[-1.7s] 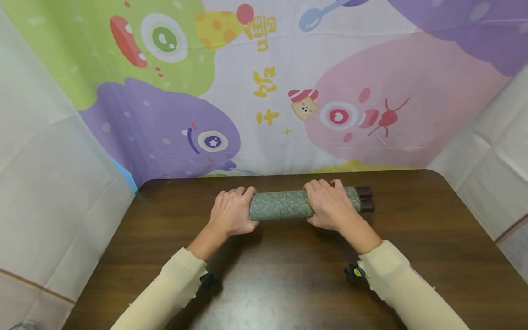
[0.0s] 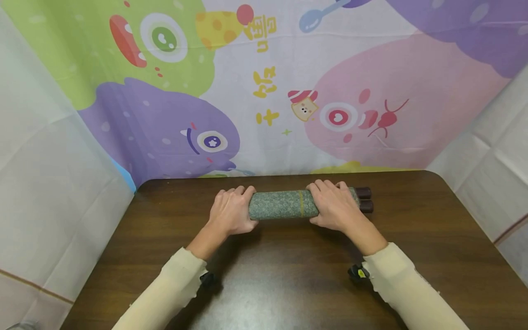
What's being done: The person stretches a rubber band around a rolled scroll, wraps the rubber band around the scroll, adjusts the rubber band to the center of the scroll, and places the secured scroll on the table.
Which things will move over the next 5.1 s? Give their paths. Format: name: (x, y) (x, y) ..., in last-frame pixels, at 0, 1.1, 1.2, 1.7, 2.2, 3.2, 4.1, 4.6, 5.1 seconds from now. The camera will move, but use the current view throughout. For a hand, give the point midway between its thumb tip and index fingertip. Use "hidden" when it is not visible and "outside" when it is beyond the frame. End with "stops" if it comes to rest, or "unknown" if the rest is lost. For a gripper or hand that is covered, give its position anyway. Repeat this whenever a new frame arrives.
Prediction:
green patterned rolled scroll: (295, 204) (301, 207) (299, 204) (293, 201) (296, 203) (293, 202) (294, 196) (294, 201) (290, 213)
yellow rubber band: (302, 204) hidden hidden (293, 201) (296, 203) (289, 203) (290, 196) (288, 201) (285, 213)
left hand: (253, 204) (257, 205) (256, 204) (250, 203) (253, 204) (252, 203) (236, 196) (236, 201) (236, 213)
right hand: (305, 203) (287, 205) (288, 202) (299, 198) (295, 203) (297, 200) (323, 196) (319, 201) (315, 210)

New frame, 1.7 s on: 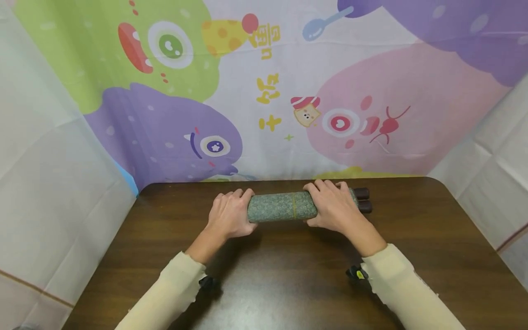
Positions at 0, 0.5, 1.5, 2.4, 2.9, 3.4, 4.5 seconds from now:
green patterned rolled scroll: (295, 205) (298, 208) (295, 207) (296, 201) (296, 206) (292, 217) (292, 221)
yellow rubber band: (295, 205) (297, 208) (291, 208) (292, 201) (290, 206) (287, 217) (287, 221)
left hand: (252, 207) (255, 208) (254, 207) (238, 200) (238, 205) (237, 217) (238, 220)
right hand: (301, 203) (297, 208) (298, 205) (324, 201) (320, 206) (317, 215) (315, 218)

